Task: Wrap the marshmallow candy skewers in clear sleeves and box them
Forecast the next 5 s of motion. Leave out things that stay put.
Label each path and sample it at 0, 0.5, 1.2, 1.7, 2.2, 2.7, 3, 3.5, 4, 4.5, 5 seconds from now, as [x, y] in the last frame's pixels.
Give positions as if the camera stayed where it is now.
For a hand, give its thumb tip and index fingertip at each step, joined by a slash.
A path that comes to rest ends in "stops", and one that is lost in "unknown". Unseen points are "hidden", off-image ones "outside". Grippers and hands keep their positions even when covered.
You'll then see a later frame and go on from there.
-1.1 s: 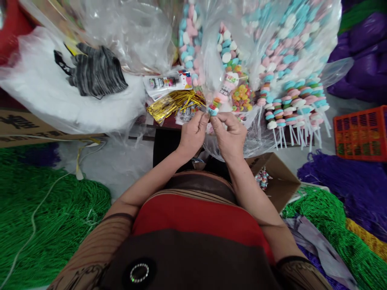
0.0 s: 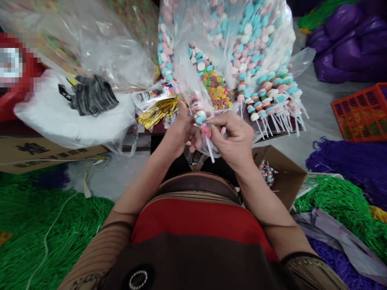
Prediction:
marshmallow candy skewer in clear sleeve: [201, 118] [198, 122] [223, 139] [293, 172] hidden hidden hidden hidden hidden hidden hidden
clear sleeve with colorful printed label: hidden hidden [183, 118] [183, 118] [183, 118] [183, 118] [183, 118] [185, 119] [201, 116] [213, 123] [213, 130]
left hand: [187, 100]/[215, 125] [198, 109]/[201, 134] [218, 146]/[215, 148] [213, 134]/[219, 130] [203, 134]/[211, 131] [176, 110]/[177, 115] [186, 119]/[184, 119] [183, 110]/[180, 115] [191, 123]/[189, 123] [211, 133]/[207, 126] [211, 132]/[199, 140]
right hand: [208, 123]/[204, 127] [205, 128]/[203, 132] [241, 148]/[235, 150] [298, 173]/[303, 174] [245, 145]/[238, 141] [229, 144]/[223, 141] [227, 146]/[220, 143] [223, 139]/[217, 137] [210, 111]/[199, 123] [218, 126]/[215, 133] [220, 124]/[218, 131]

